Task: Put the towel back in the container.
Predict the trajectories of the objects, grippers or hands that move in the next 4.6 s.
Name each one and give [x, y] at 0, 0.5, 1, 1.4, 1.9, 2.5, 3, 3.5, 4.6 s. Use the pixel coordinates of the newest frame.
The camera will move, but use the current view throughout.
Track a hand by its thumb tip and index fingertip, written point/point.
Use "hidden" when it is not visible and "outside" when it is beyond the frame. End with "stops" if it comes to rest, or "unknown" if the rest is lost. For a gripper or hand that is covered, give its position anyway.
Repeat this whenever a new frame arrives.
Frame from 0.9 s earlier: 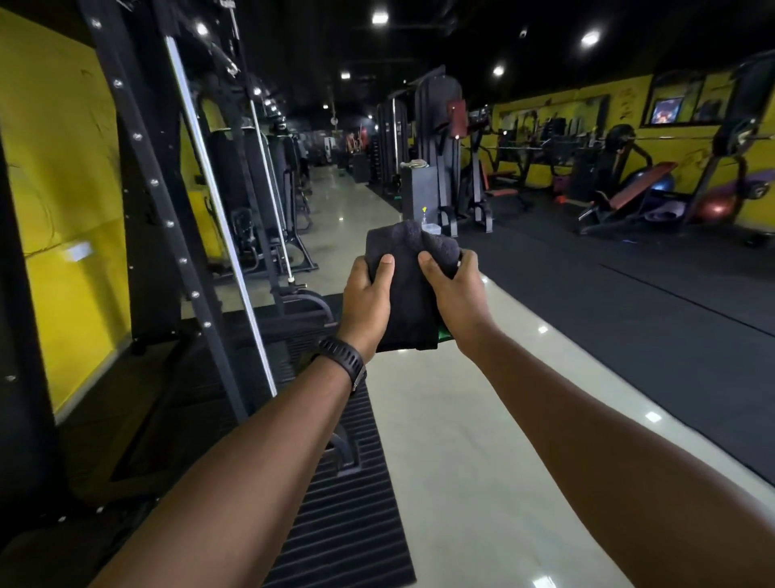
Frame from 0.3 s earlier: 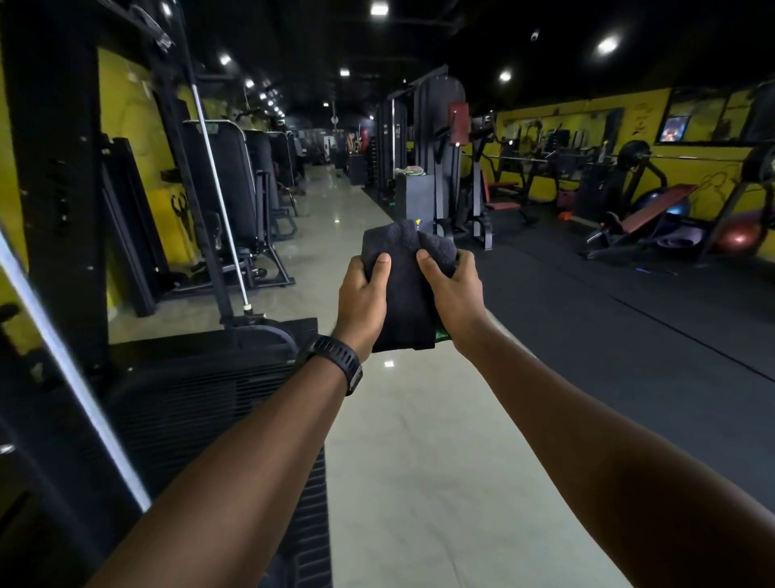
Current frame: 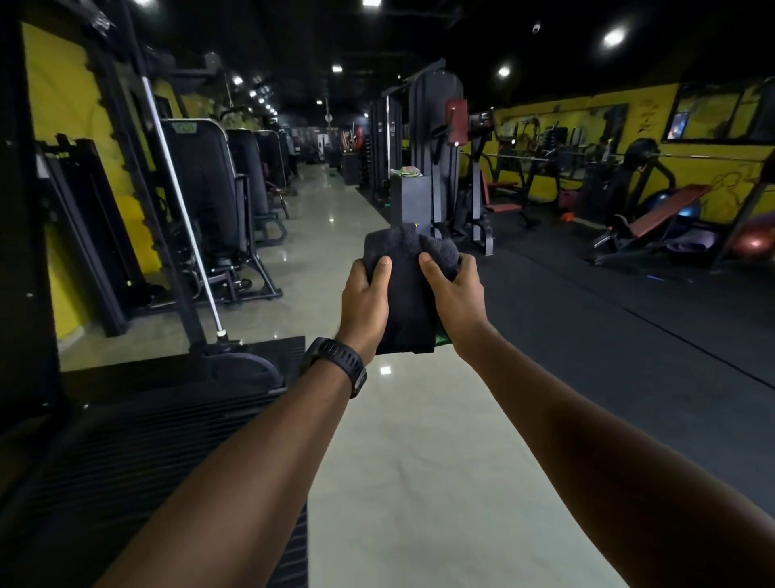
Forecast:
folded dark towel: [408, 289] [422, 217] [401, 194] [388, 178] [380, 168] [378, 164] [389, 163] [402, 166] [421, 212]
left hand: [385, 257]/[389, 268] [412, 199]/[411, 209] [393, 182]/[394, 188] [382, 168]/[382, 174] [375, 161]/[376, 165] [374, 157]/[375, 161] [386, 157]/[387, 160] [400, 161]/[401, 164] [422, 209]/[421, 211]
right hand: [425, 254]/[437, 261] [431, 198]/[436, 202] [406, 180]/[410, 184] [392, 166]/[395, 170] [384, 160]/[386, 164] [382, 158]/[384, 161] [393, 158]/[396, 161] [405, 162]/[407, 165] [426, 210]/[427, 214]

